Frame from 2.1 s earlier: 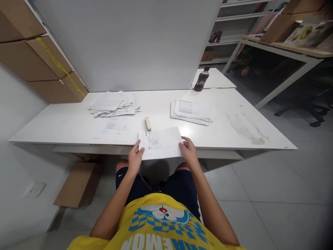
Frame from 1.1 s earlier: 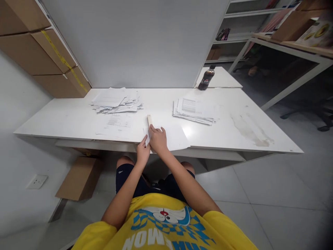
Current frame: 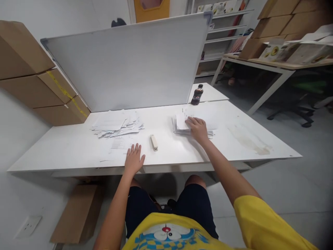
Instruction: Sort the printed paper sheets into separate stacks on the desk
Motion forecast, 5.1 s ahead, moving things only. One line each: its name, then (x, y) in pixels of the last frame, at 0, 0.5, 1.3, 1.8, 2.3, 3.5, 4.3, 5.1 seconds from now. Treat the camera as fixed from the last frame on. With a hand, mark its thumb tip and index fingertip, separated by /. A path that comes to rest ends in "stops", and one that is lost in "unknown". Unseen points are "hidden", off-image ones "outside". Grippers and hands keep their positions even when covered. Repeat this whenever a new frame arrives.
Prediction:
white paper sheets with dark printed diagrams: (194, 118) (193, 127) stops
white paper sheets with a printed table: (120, 148) (122, 150) (138, 171) (150, 171) (159, 173) (159, 178) (178, 160) (182, 155)
left hand: (144, 155)/(141, 146) (145, 161)/(137, 152) (138, 193)/(145, 186) (127, 180)/(131, 177) (134, 180)/(136, 180) (141, 180)/(141, 186) (160, 172)/(157, 167) (164, 168)/(160, 158)
right hand: (193, 127)/(186, 123) (188, 140)/(189, 132) (143, 180)/(141, 174) (163, 176)/(162, 175) (178, 169)/(176, 169) (175, 175)/(171, 175) (193, 154)/(190, 151) (160, 152)/(156, 152)

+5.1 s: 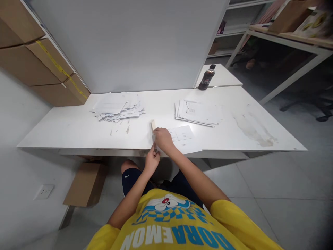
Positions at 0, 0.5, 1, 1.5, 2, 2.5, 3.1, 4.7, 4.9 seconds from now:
white paper sheets with a printed table: (180, 140) (179, 137) (209, 107) (199, 111) stops
blank white paper sheets: (110, 104) (110, 104) (110, 104) (110, 104) (112, 107) (111, 107) (112, 105) (149, 126) (156, 150)
left hand: (160, 151)/(157, 141) (163, 147)/(153, 138) (142, 127)/(136, 119) (139, 127)/(133, 121) (139, 132)/(134, 123) (138, 129)/(133, 124) (137, 129)/(132, 124) (128, 130)/(127, 124) (132, 157)/(129, 148)
right hand: (157, 136)/(153, 136) (160, 144)/(155, 135) (209, 123)/(206, 111) (149, 117)/(152, 110) (119, 118)/(124, 112) (118, 107)/(120, 107) (120, 110)/(117, 108) (161, 138)/(161, 128) (168, 154)/(170, 144)

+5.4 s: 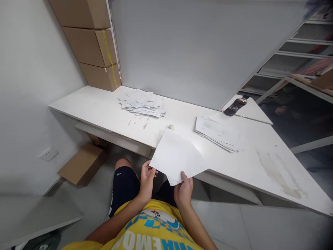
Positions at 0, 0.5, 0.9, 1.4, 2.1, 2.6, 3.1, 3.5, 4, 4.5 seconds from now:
blank white paper sheets: (177, 157) (180, 165) (185, 165) (183, 157) (188, 151) (193, 154) (195, 157) (193, 157) (177, 145) (254, 140)
left hand: (154, 166)/(150, 161) (157, 161)/(158, 155) (166, 168)/(160, 159) (164, 150)/(158, 143) (170, 150)/(167, 138) (174, 155)/(171, 146) (172, 150)/(171, 143) (170, 151)/(169, 144) (169, 146)/(162, 141) (142, 112)/(140, 111)
right hand: (183, 171)/(187, 165) (183, 174)/(183, 169) (182, 175)/(185, 169) (195, 172)/(194, 174) (186, 153)/(183, 152) (180, 142)/(172, 136) (178, 142)/(172, 139) (176, 141)/(170, 138) (181, 165)/(185, 148) (246, 156)/(251, 151)

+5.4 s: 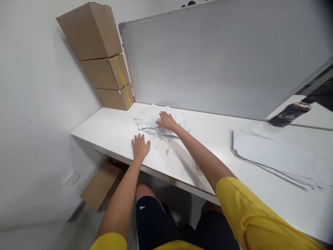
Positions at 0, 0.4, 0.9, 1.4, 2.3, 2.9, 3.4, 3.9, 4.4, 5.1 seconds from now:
white printed form sheets: hidden (156, 115) (157, 127) (169, 158) (215, 204) (196, 192) (208, 196) (228, 211) (226, 210) (222, 206)
white printed sheet with punched holes: hidden hidden hidden (154, 145) (159, 133) (181, 152) (192, 172) (210, 195) (226, 210) (222, 206)
left hand: (148, 141)/(142, 135) (148, 142)/(143, 135) (148, 141)/(143, 135) (141, 139)/(142, 135) (146, 136)/(146, 129) (189, 179)/(190, 157) (196, 188)/(211, 188) (194, 210)/(181, 216) (206, 215)/(202, 219) (198, 205)/(191, 193)
right hand: (156, 122)/(159, 115) (159, 119)/(160, 121) (165, 139)/(172, 140) (176, 174)/(177, 177) (254, 242)/(241, 222) (222, 224)/(213, 207) (247, 226)/(230, 199) (272, 223)/(243, 203) (259, 221)/(253, 200) (259, 224)/(253, 203)

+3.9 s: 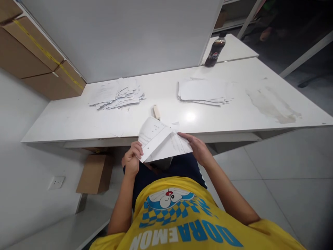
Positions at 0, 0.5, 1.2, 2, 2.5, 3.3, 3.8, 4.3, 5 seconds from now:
white printed form sheets: (166, 142) (168, 143) (170, 142) (179, 130) (182, 127) (173, 135) (177, 120) (205, 74) (200, 91)
white printed sheet with punched holes: (153, 138) (168, 143) (170, 142) (179, 130) (182, 127) (173, 135) (177, 120) (205, 74) (200, 91)
single white paper sheet: (124, 125) (124, 125) (124, 125) (124, 125) (124, 125) (124, 125) (124, 125) (124, 125) (112, 129)
left hand: (141, 151)/(139, 161) (152, 152)/(154, 156) (153, 149)/(151, 145) (166, 144)/(167, 146) (164, 142)/(165, 145) (160, 150)/(162, 150) (152, 150)/(155, 144) (132, 120)/(126, 113) (129, 121)/(124, 118)
right hand: (191, 136)/(179, 134) (188, 140)/(186, 130) (189, 142)/(189, 132) (188, 123)/(187, 113) (163, 122)/(156, 123) (179, 152)/(167, 143) (206, 124)/(197, 113) (199, 95)/(195, 92) (195, 99)/(194, 97)

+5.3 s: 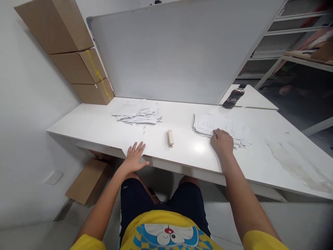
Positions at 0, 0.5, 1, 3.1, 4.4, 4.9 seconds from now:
single white paper sheet: (130, 144) (113, 101) (138, 102) hidden hidden hidden
plain white paper sheets: hidden hidden hidden (138, 141) (178, 168) (183, 161)
left hand: (145, 159)/(145, 145) (109, 116)/(99, 111) (136, 114)/(130, 110) (146, 161)/(153, 146) (158, 175)/(166, 170) (159, 169)/(157, 160)
right hand: (215, 135)/(212, 131) (216, 134)/(212, 131) (217, 133)/(212, 129) (228, 135)/(218, 130) (196, 168)/(193, 161) (201, 154)/(202, 152)

